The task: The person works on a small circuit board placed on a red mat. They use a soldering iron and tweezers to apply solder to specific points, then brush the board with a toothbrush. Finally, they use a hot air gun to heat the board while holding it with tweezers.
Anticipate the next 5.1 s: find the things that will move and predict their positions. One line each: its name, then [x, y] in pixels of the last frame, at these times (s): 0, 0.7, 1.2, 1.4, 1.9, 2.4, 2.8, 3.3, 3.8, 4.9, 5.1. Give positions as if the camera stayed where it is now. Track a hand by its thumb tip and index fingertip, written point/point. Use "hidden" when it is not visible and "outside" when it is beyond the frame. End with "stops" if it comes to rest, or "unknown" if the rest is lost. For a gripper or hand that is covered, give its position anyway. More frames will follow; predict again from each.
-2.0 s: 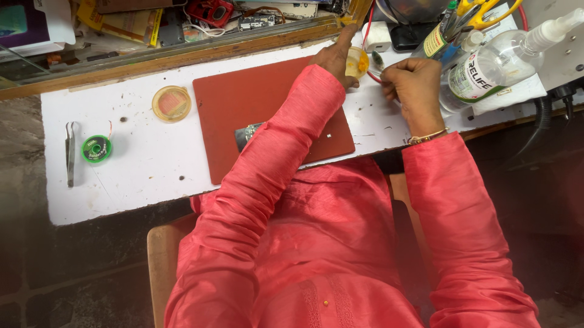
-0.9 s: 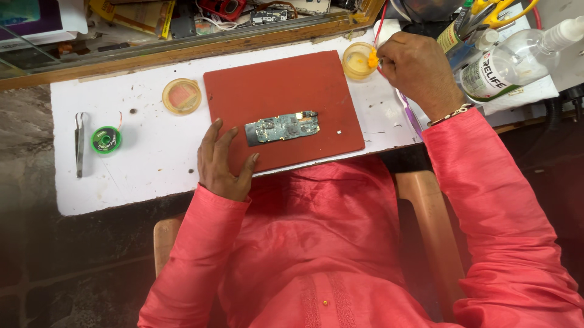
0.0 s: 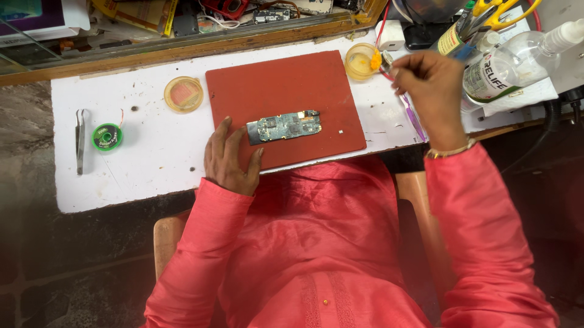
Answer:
small thin metal blade: [387, 67] [329, 137] [325, 138] [324, 139] [324, 138] [356, 140] [354, 139] [354, 138] [355, 138] [372, 134] [400, 91]
left hand: [260, 151]/[243, 128] [272, 146]/[264, 120] stops
right hand: [394, 72]/[394, 67] [335, 141]/[333, 137] [334, 144]/[331, 142] [333, 145]/[329, 142] [334, 144]/[331, 141] [365, 145]/[365, 143] [362, 145]/[360, 143] [362, 145]/[361, 142] [363, 146]/[362, 142] [378, 136]/[381, 132] [402, 101]/[403, 99]

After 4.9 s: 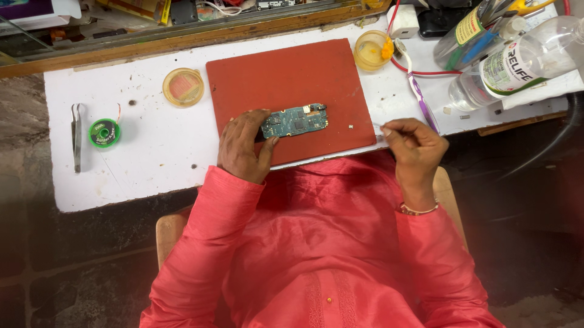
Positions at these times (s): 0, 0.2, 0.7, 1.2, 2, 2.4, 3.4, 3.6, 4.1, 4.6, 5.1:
small thin metal blade: [379, 126] [410, 80] hidden hidden hidden hidden hidden hidden hidden hidden hidden
left hand: [274, 139]/[267, 113] [274, 138]/[267, 112] [276, 137]/[269, 111] [274, 138]/[268, 112] [274, 137]/[264, 110] [274, 137]/[265, 109] [275, 138]/[267, 110] [275, 137]/[267, 110] [275, 137]/[266, 110] [264, 131]/[256, 109] [260, 179]/[258, 174]
right hand: [385, 128]/[389, 124] [411, 91]/[412, 89] [405, 50]/[401, 50] [385, 96]/[384, 86] [390, 157]/[394, 149] [356, 127]/[359, 119] [353, 121]/[359, 113] [352, 119]/[357, 110] [384, 120]/[401, 113] [453, 159]/[479, 159] [493, 160]/[512, 168]

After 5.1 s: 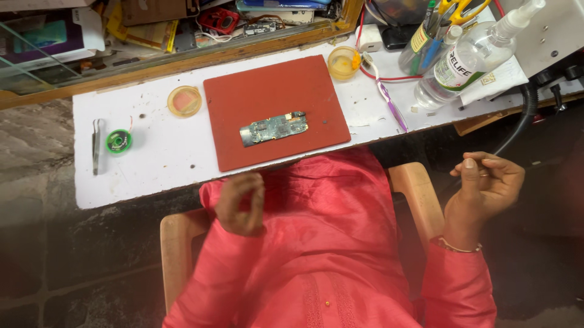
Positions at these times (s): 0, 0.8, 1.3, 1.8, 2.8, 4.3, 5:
curved metal tweezers: [96, 148] [96, 148] [96, 144] [279, 186] [390, 72] [399, 67] [401, 60]
left hand: [257, 186]/[255, 181] [143, 167]/[120, 165] [94, 166]/[95, 167] [263, 198]/[271, 198] [322, 177]/[318, 175] stops
right hand: [469, 158]/[487, 164] [446, 163]/[460, 170] [435, 166]/[449, 171] [337, 196]/[321, 176] [391, 75]/[388, 70] [395, 70]/[398, 63] [375, 65]/[378, 64]

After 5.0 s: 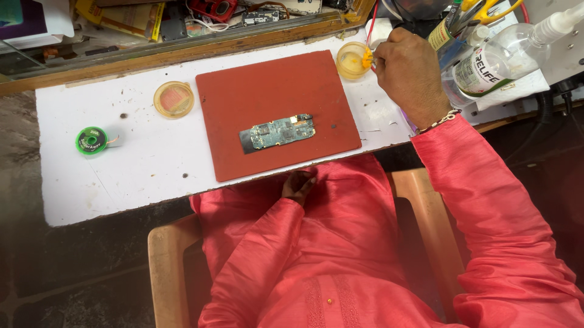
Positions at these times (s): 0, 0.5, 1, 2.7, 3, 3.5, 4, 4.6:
curved metal tweezers: [411, 58] [414, 52] [433, 87] hidden [486, 180] hidden hidden [464, 154]
black hot air gun with hose: hidden hidden hidden hidden [336, 93] [219, 42] [34, 35] [206, 223]
left hand: [317, 175]/[312, 171] [317, 175]/[312, 171] [314, 174]/[308, 168] [294, 216]/[287, 205] [387, 188]/[413, 199] [272, 53]/[282, 36] [44, 102]/[20, 25] [188, 282]/[185, 243]
right hand: [377, 61]/[380, 60] [407, 52]/[410, 47] [449, 98]/[444, 81] unknown

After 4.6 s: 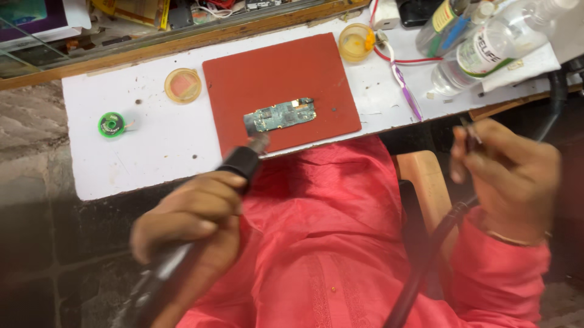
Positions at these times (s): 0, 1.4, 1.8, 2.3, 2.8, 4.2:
curved metal tweezers: [473, 137] [375, 123] [375, 124] [374, 124] stops
black hot air gun with hose: [214, 196] [258, 146] [259, 149] [257, 142] [259, 142] [269, 117]
left hand: [198, 245]/[196, 213] [184, 174]/[249, 170] [172, 218]/[249, 170] [218, 174]/[249, 164] [219, 181]/[254, 166] [243, 149]/[290, 126]
right hand: [472, 166]/[469, 148] [374, 130]/[381, 116] [374, 132]/[380, 117] [374, 131]/[379, 116] [374, 130]/[379, 115] [368, 130]/[374, 116]

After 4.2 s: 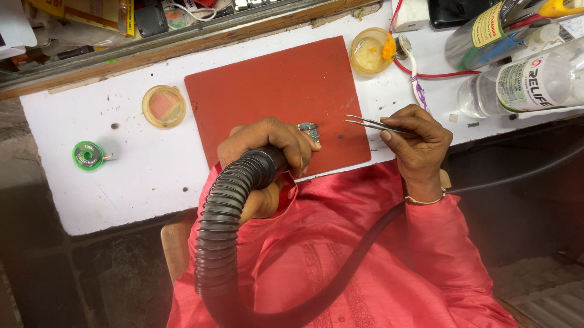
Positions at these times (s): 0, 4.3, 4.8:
black hot air gun with hose: [266, 162] [261, 178] [260, 176]
left hand: [236, 225]/[291, 158] [223, 257]/[282, 168] [224, 249]/[280, 168]

